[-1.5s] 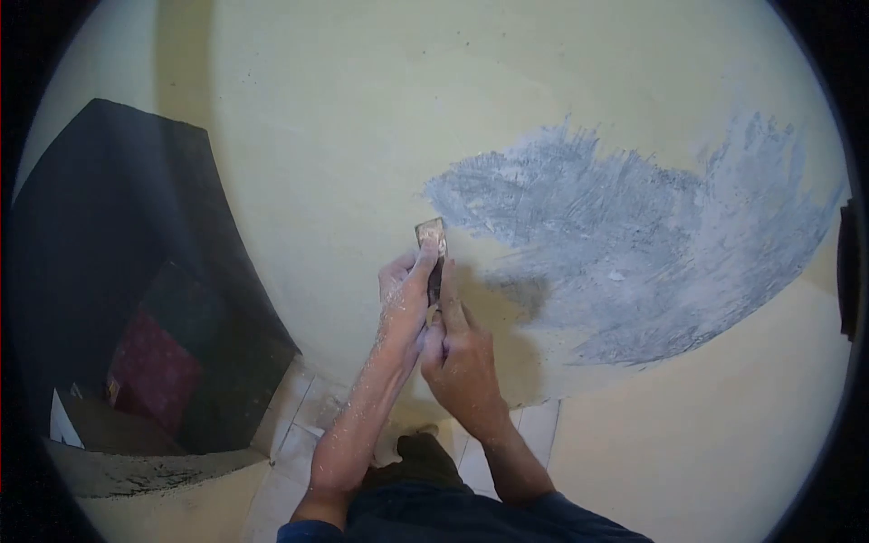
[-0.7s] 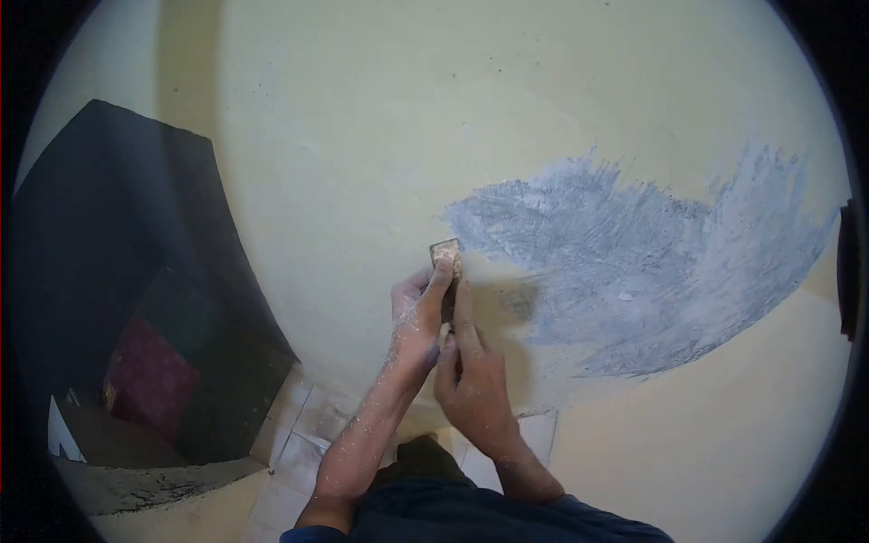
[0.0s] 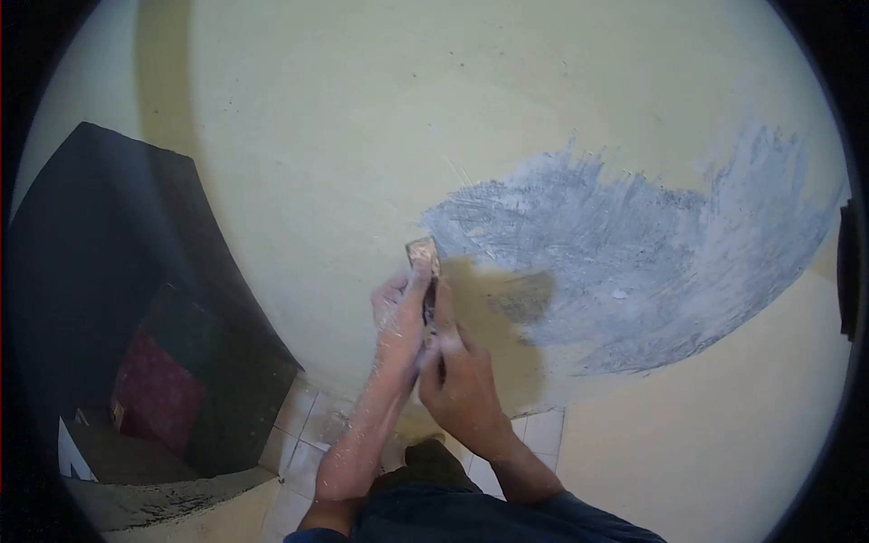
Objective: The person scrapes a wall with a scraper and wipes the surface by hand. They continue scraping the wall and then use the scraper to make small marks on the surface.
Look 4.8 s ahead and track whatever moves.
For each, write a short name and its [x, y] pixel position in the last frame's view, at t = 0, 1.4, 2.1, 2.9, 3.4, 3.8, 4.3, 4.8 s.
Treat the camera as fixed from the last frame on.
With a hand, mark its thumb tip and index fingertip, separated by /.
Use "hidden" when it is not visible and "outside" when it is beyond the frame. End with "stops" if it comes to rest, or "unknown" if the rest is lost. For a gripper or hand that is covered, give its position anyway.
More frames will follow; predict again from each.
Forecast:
metal paint scraper with wooden handle: [429, 304] [429, 306] [413, 294] [407, 307] [467, 308] [474, 327] [470, 399] [571, 409]
left hand: [426, 262]/[447, 276] [425, 259]/[440, 285] [409, 250]/[425, 274] [404, 264]/[416, 283] [461, 256]/[468, 294] [467, 276]/[468, 301] [434, 381]/[436, 394] [524, 420]/[518, 428]
right hand: [428, 352]/[441, 292] [424, 357]/[440, 294] [417, 340]/[430, 277] [408, 354]/[431, 291] [468, 354]/[498, 294] [477, 361]/[500, 309] [483, 421]/[485, 394] [652, 379]/[630, 391]

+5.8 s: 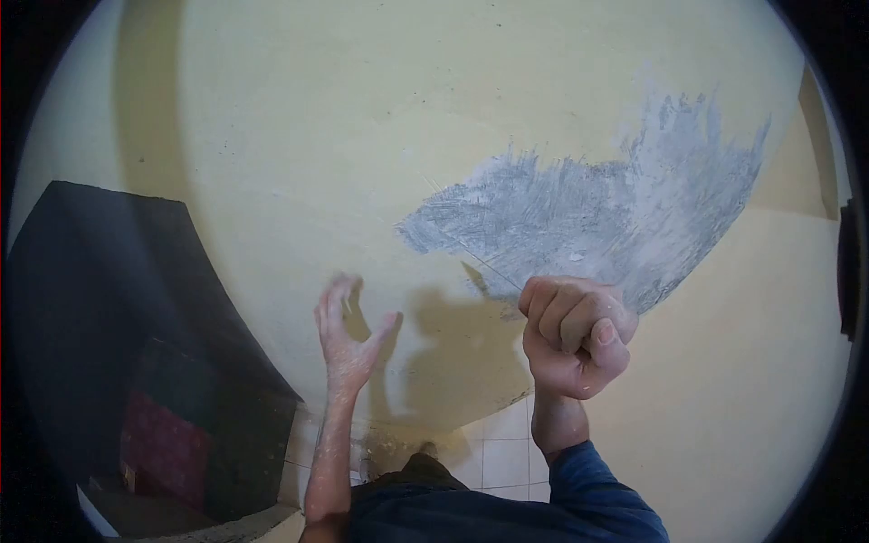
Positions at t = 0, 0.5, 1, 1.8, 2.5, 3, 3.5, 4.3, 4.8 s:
metal paint scraper with wooden handle: [516, 285] [508, 293] [509, 285] [477, 339] [454, 348] [501, 330] [500, 325] [505, 331] [522, 314]
left hand: [392, 317]/[352, 280] [403, 315]/[336, 268] [403, 314]/[336, 267] [444, 311]/[455, 317] [454, 310]/[455, 320] [486, 303]/[496, 321] [486, 297]/[502, 313] [484, 296]/[493, 309] [497, 279]/[513, 295]
right hand: [566, 301]/[558, 335] [563, 299]/[544, 331] [540, 293]/[546, 315] [550, 354]/[522, 366] [462, 374]/[446, 373] [513, 353]/[516, 319] [511, 352]/[509, 312] [523, 355]/[512, 311] [547, 339]/[536, 293]

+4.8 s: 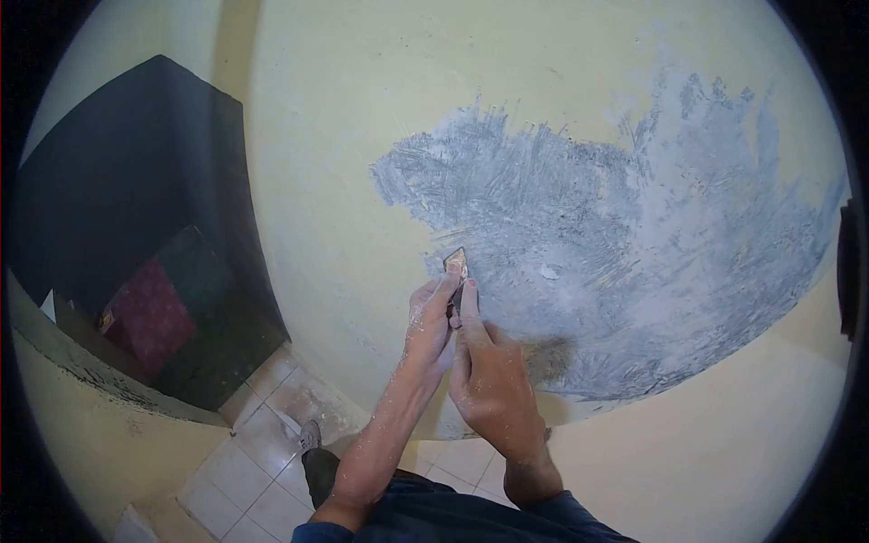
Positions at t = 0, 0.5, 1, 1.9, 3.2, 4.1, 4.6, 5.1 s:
metal paint scraper with wooden handle: [455, 308] [450, 302] [446, 310] [430, 296] [439, 299] [434, 306] [423, 303] [423, 306]
left hand: [451, 262]/[461, 287] [451, 262]/[456, 285] [449, 267]/[458, 287] [440, 255]/[449, 275] [450, 251]/[457, 281] [435, 263]/[445, 287] [433, 266]/[440, 284] [433, 260]/[439, 283]
right hand: [466, 348]/[473, 285] [455, 344]/[467, 278] [446, 354]/[465, 291] [434, 340]/[452, 282] [442, 337]/[462, 280] [433, 352]/[450, 294] [429, 344]/[444, 286] [428, 336]/[444, 281]

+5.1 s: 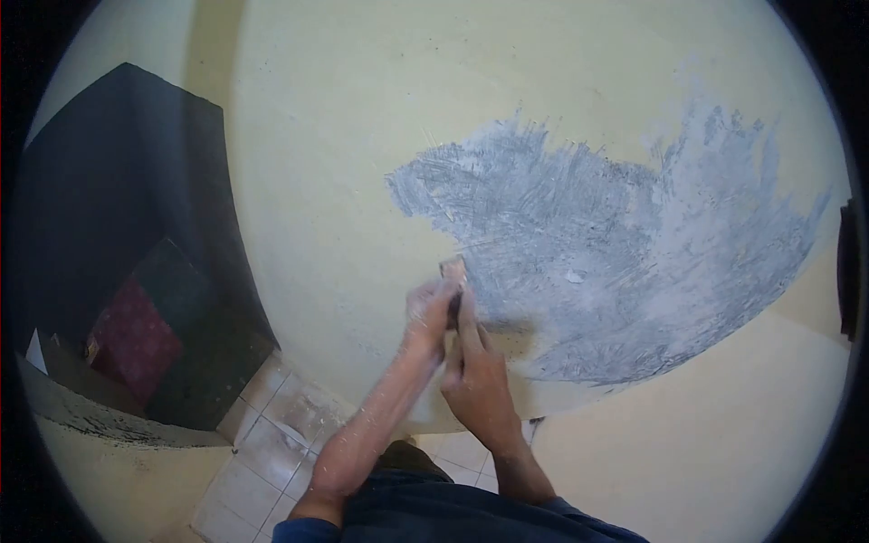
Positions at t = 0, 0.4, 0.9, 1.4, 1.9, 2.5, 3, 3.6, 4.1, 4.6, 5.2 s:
metal paint scraper with wooden handle: [454, 318] [452, 308] [454, 306] [458, 316] [447, 303] [437, 298] [426, 288] [423, 282] [430, 288] [415, 269] [417, 273]
left hand: [458, 270]/[464, 292] [456, 266]/[462, 291] [455, 255]/[463, 284] [458, 268]/[465, 291] [447, 256]/[453, 277] [432, 250]/[444, 272] [423, 230]/[435, 265] [422, 233]/[433, 256] [421, 232]/[433, 259] [413, 234]/[430, 257] [411, 229]/[430, 252]
right hand: [463, 347]/[476, 292] [459, 349]/[473, 292] [462, 338]/[475, 284] [465, 341]/[473, 288] [452, 337]/[464, 279] [447, 334]/[455, 276] [436, 321]/[444, 269] [430, 317]/[440, 260] [433, 316]/[447, 253] [432, 316]/[436, 254] [433, 321]/[439, 252]

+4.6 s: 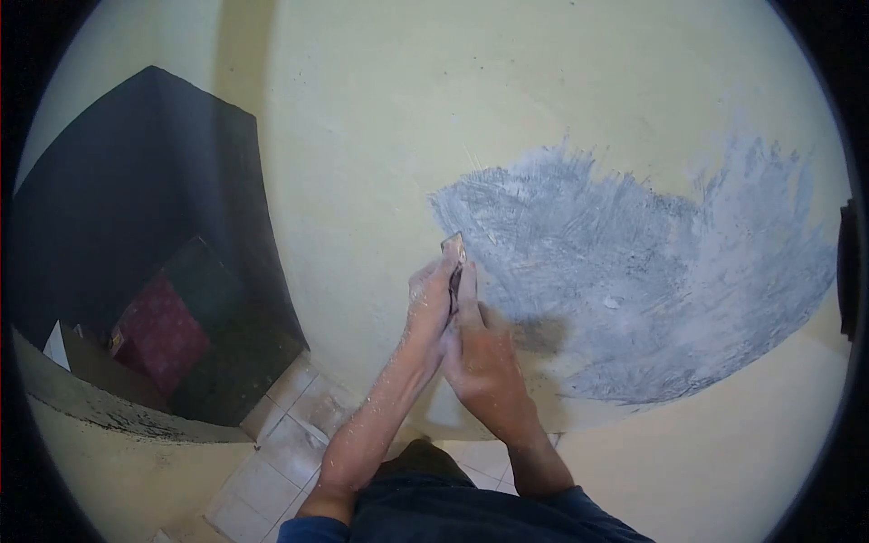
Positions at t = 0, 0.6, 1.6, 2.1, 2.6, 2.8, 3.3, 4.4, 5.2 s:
metal paint scraper with wooden handle: [455, 291] [457, 295] [468, 305] [464, 306] [461, 312] [471, 318] [459, 311] [459, 311] [447, 300]
left hand: [453, 255]/[470, 277] [452, 250]/[470, 273] [467, 259]/[475, 285] [468, 265]/[478, 295] [462, 259]/[474, 291] [461, 264]/[476, 294] [458, 268]/[471, 295] [451, 269]/[467, 293] [452, 254]/[465, 288]
right hand: [471, 339]/[477, 278] [472, 343]/[481, 276] [472, 339]/[489, 283] [467, 349]/[485, 293] [469, 351]/[481, 287] [471, 356]/[489, 291] [465, 359]/[478, 297] [464, 356]/[476, 297] [450, 347]/[466, 283]

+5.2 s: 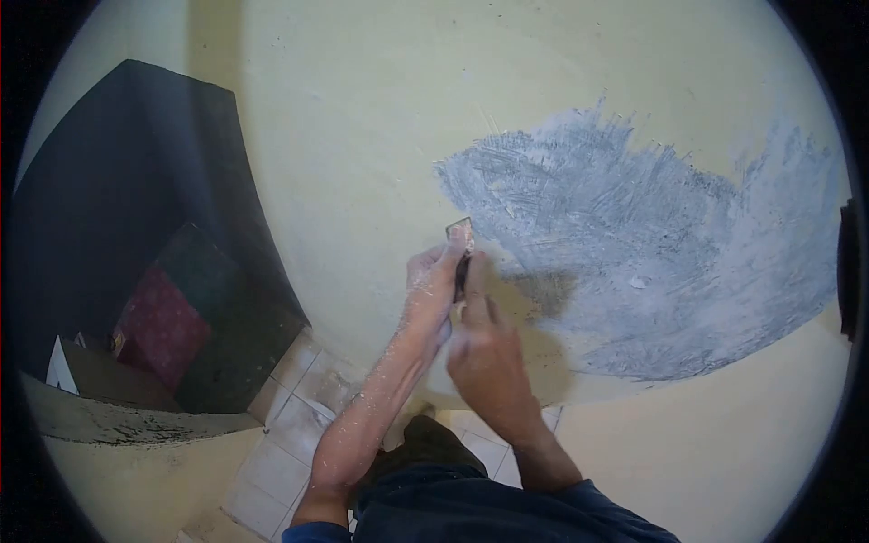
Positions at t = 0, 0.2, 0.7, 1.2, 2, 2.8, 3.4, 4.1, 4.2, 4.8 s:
metal paint scraper with wooden handle: [460, 282] [463, 284] [463, 288] [468, 282] [470, 291] [474, 286] [466, 276] [416, 249] [398, 291] [507, 425]
left hand: [463, 230]/[479, 267] [465, 232]/[480, 266] [460, 227]/[481, 255] [454, 226]/[475, 244] [459, 236]/[479, 250] [456, 231]/[476, 256] [454, 225]/[473, 246] [417, 199]/[445, 216] [381, 241]/[401, 251] [492, 200]/[424, 171]
right hand: [466, 335]/[481, 263] [468, 328]/[486, 261] [472, 337]/[479, 282] [488, 332]/[493, 273] [495, 330]/[496, 273] [484, 324]/[485, 269] [478, 324]/[488, 264] [441, 306]/[450, 246] [422, 327]/[424, 280] [523, 445]/[514, 426]

